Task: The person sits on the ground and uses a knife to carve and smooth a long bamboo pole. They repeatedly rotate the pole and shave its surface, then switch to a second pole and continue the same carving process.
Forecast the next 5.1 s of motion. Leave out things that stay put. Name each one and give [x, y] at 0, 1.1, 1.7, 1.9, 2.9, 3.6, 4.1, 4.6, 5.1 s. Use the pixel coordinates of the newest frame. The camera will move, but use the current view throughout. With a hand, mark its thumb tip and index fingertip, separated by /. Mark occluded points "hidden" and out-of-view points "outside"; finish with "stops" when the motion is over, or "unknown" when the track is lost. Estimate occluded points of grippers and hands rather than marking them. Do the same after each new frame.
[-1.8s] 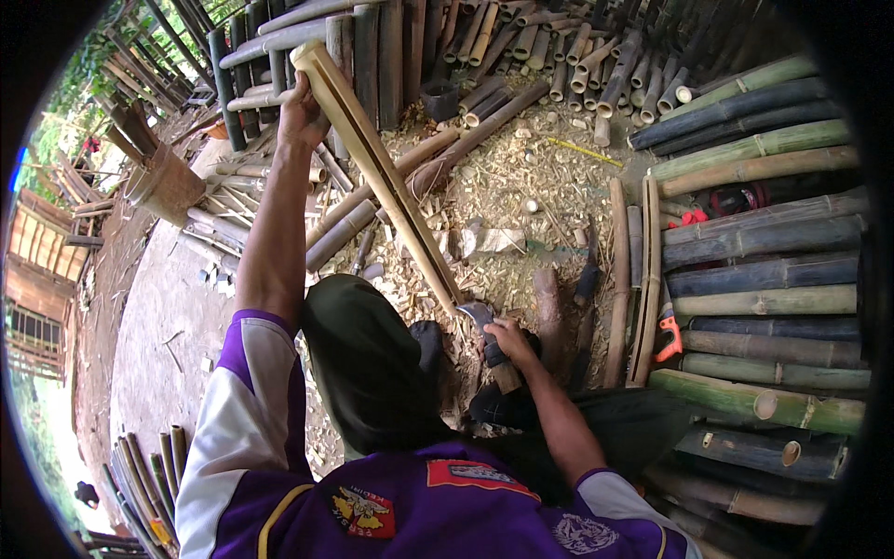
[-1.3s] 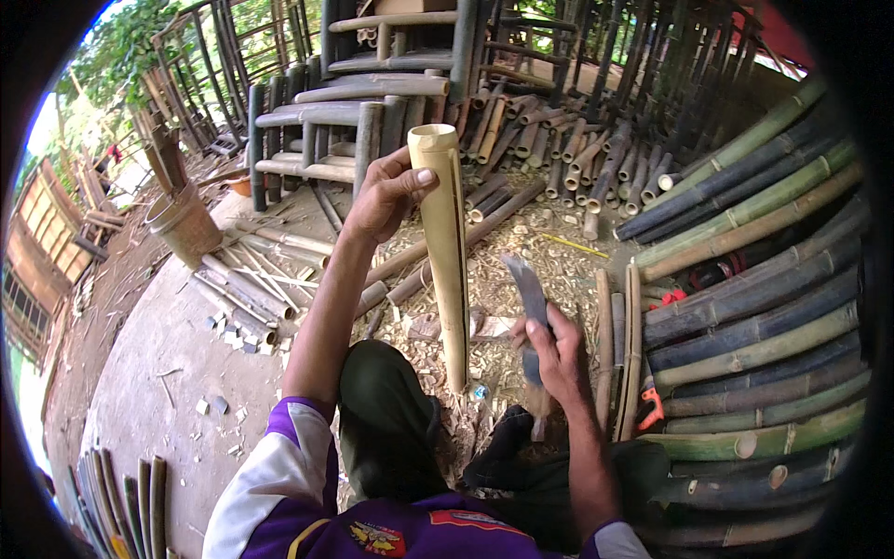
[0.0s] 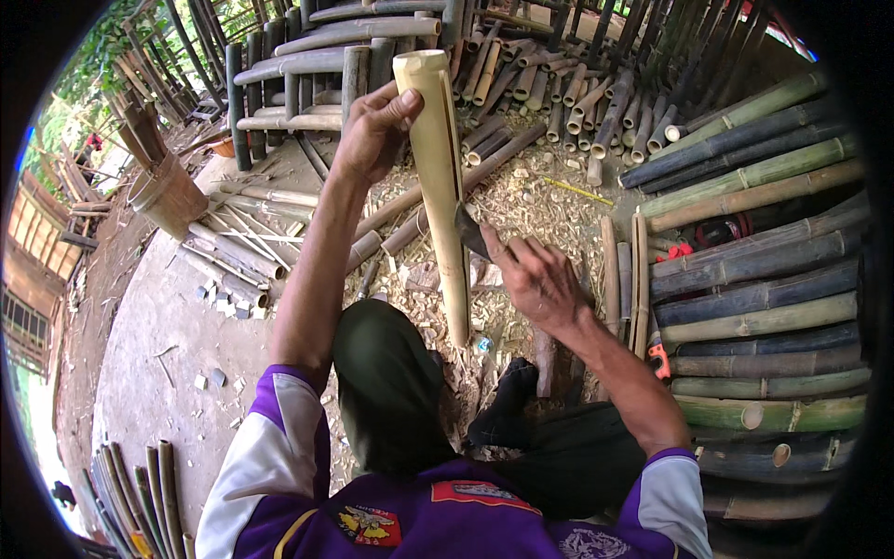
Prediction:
pale slotted bamboo pole: [441, 203] [417, 209] [456, 196] [434, 211] [369, 196] stops
short curved knife: [492, 252] [487, 357] [628, 317] [606, 321] [562, 278] stops
brown bamboo pole: [475, 176] [475, 176] [475, 176] [475, 176] [454, 181] [433, 320] [423, 299] [412, 321] [369, 345]
wooden chopping block: [472, 277] [472, 277] [472, 277] [472, 277] [455, 277] [451, 278] [463, 266] [470, 288] [437, 298]
left hand: [412, 92]/[426, 84] [373, 103]/[389, 101] [463, 247]/[446, 228] [425, 240]/[414, 229] [412, 244]/[401, 231] [301, 389]/[295, 361] [389, 319]/[386, 304] [357, 340]/[359, 318] [352, 307]/[343, 298]
right hand: [514, 259]/[489, 224] [492, 369]/[483, 348] [615, 307]/[609, 301] [594, 316]/[590, 316] [525, 290]/[527, 266] [509, 299]/[521, 272] [507, 299]/[511, 286] [471, 339]/[485, 335] [436, 373]/[468, 346]

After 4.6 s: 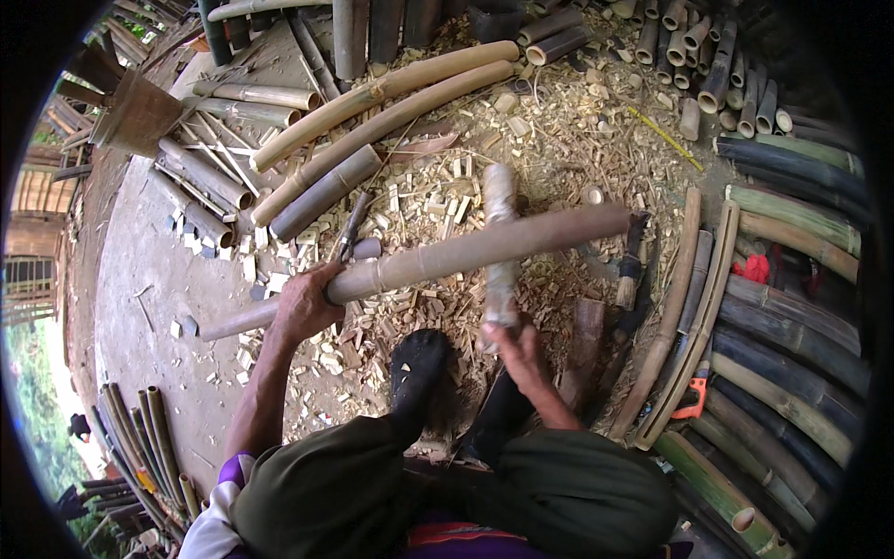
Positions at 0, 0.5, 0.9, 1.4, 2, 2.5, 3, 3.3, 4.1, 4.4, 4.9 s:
brown bamboo pole: [416, 266] [363, 280] [363, 280] [329, 266] [328, 282] [332, 281] [334, 286] stops
wooden chopping block: [500, 259] [450, 257] [457, 292] stops
long straight knife with black grip: [637, 293] [637, 293] [637, 293] [652, 295] [507, 301] [497, 297] [490, 284] [501, 288] [485, 288] [477, 280] [487, 285]
left hand: [334, 310]/[337, 277] [335, 249]/[325, 234] [364, 248]/[362, 212] [353, 270]/[364, 255] [365, 297]/[361, 267] [389, 301]/[390, 286] [388, 294]/[386, 285] [389, 290]/[389, 278] [389, 284]/[387, 274] [387, 286]/[384, 275] [391, 298]/[388, 276]
right hand: [489, 327]/[508, 315] [434, 359]/[483, 319] [594, 307]/[604, 303] [647, 312]/[651, 314] [518, 345]/[529, 328] [507, 323]/[521, 301] [504, 317]/[518, 302] [511, 315]/[525, 301] [498, 315]/[512, 300] [490, 318]/[503, 301] [500, 313]/[515, 298]

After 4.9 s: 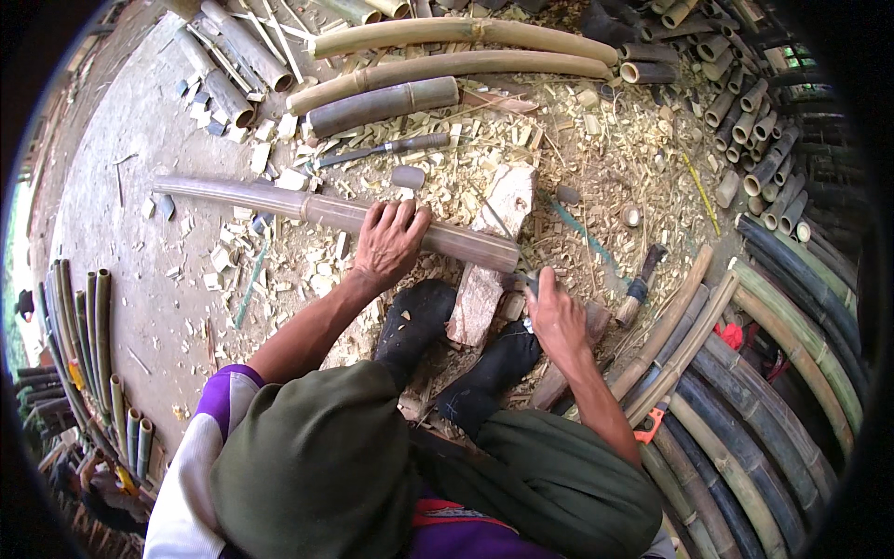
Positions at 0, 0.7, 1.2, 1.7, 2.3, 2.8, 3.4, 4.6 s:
long straight knife with black grip: [522, 260] [524, 246] [525, 279] [528, 254] [528, 241] [525, 243] [522, 253] [528, 255]

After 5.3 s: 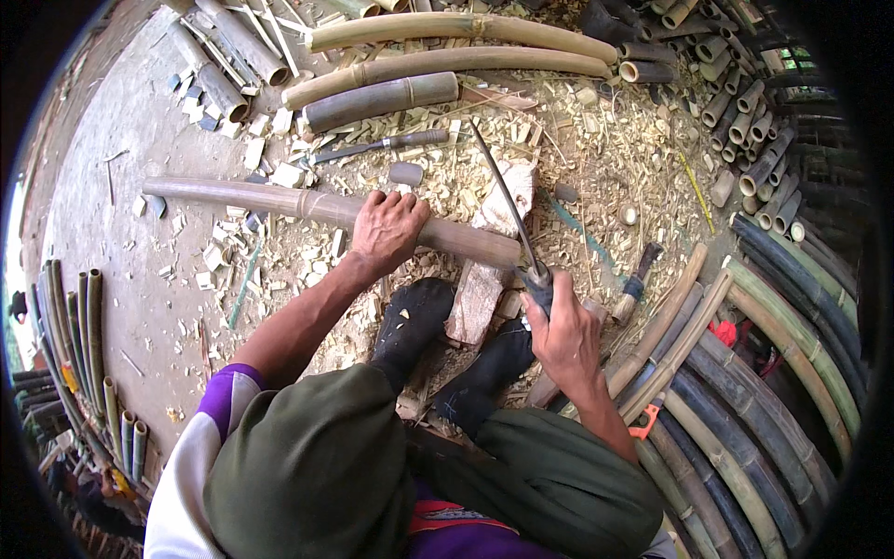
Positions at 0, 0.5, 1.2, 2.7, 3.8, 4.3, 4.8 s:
brown bamboo pole: [332, 208] [337, 210] [330, 212] [345, 189] [343, 191] [337, 192] [333, 194]
long straight knife with black grip: [525, 239] [531, 279] [542, 259] [563, 269] [531, 268] [530, 257] [530, 257]
left hand: [415, 227]/[418, 212] [415, 226]/[422, 210] [316, 186]/[314, 198] [341, 217]/[373, 166] [400, 215]/[405, 207] [407, 216]/[409, 206] [405, 211]/[409, 199]
right hand: [529, 295]/[550, 285] [531, 294]/[553, 280] [523, 304]/[520, 290] [542, 310]/[551, 297] [531, 300]/[549, 284] [541, 303]/[557, 295] [539, 305]/[558, 292]

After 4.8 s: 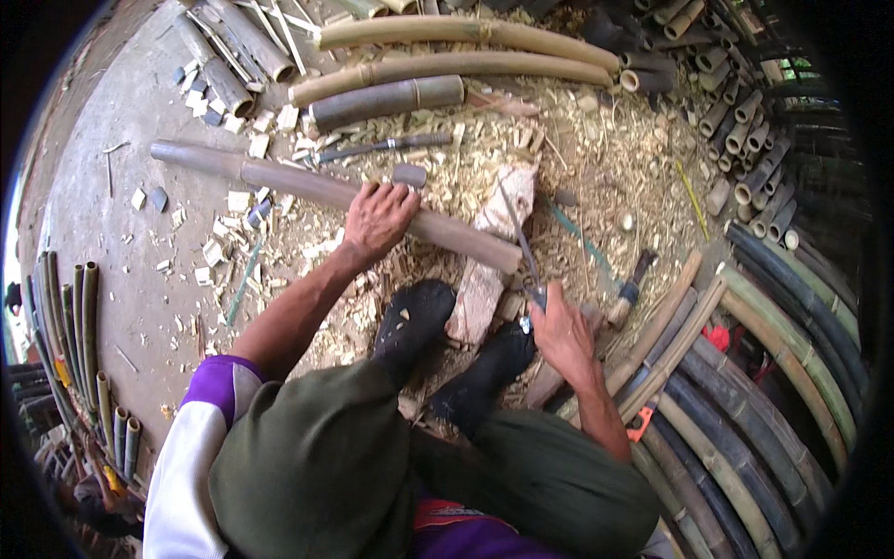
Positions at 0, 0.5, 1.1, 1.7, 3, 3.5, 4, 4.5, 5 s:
long straight knife with black grip: [529, 260] [532, 253] [546, 246] [526, 252] [525, 239] [534, 244] [530, 249] [525, 235] [542, 249]
left hand: [407, 212]/[411, 200] [404, 213]/[408, 202] [403, 225]/[406, 215] [407, 217]/[408, 211] [408, 216]/[416, 202] [401, 232]/[403, 220] [409, 225]/[409, 213] [413, 221]/[414, 208] [415, 219]/[419, 208]
right hand: [537, 307]/[556, 294] [535, 297]/[553, 284] [531, 289]/[552, 275] [539, 290]/[556, 281] [535, 284]/[556, 274] [541, 290]/[556, 275] [539, 294]/[557, 288] [535, 287]/[557, 276] [536, 292]/[554, 278]

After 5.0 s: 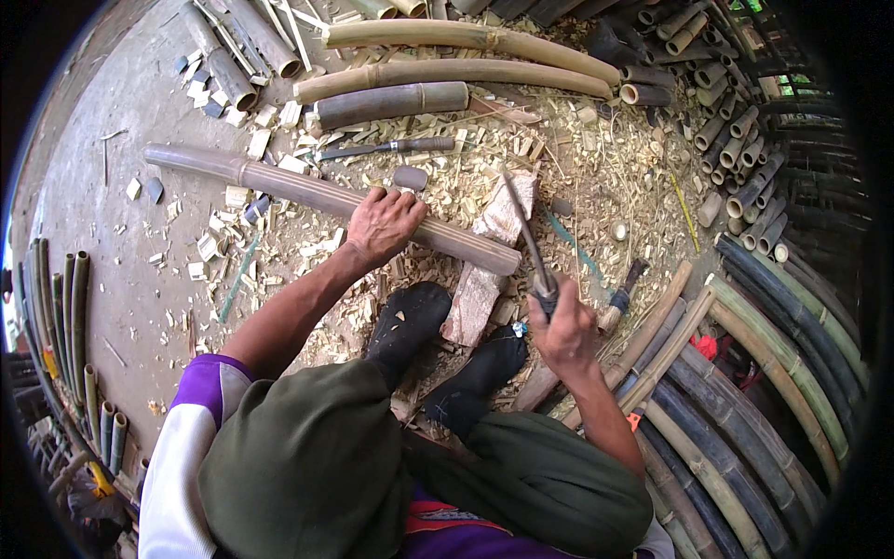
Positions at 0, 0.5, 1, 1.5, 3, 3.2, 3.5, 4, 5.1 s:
long straight knife with black grip: [535, 254] [530, 266] [529, 265] [519, 260] [543, 240] [527, 266] [540, 267] [537, 262] [516, 257]
left hand: [410, 222]/[414, 210] [412, 220]/[417, 203] [393, 223]/[402, 216] [404, 212]/[405, 208] [400, 211]/[407, 199] [397, 230]/[407, 204] [396, 222]/[406, 196] [390, 219]/[395, 208] [395, 207]/[402, 194]
right hand: [529, 296]/[547, 283] [535, 297]/[552, 288] [536, 298]/[551, 291] [534, 300]/[552, 292] [537, 301]/[558, 284] [534, 315]/[551, 308] [531, 301]/[549, 293] stops

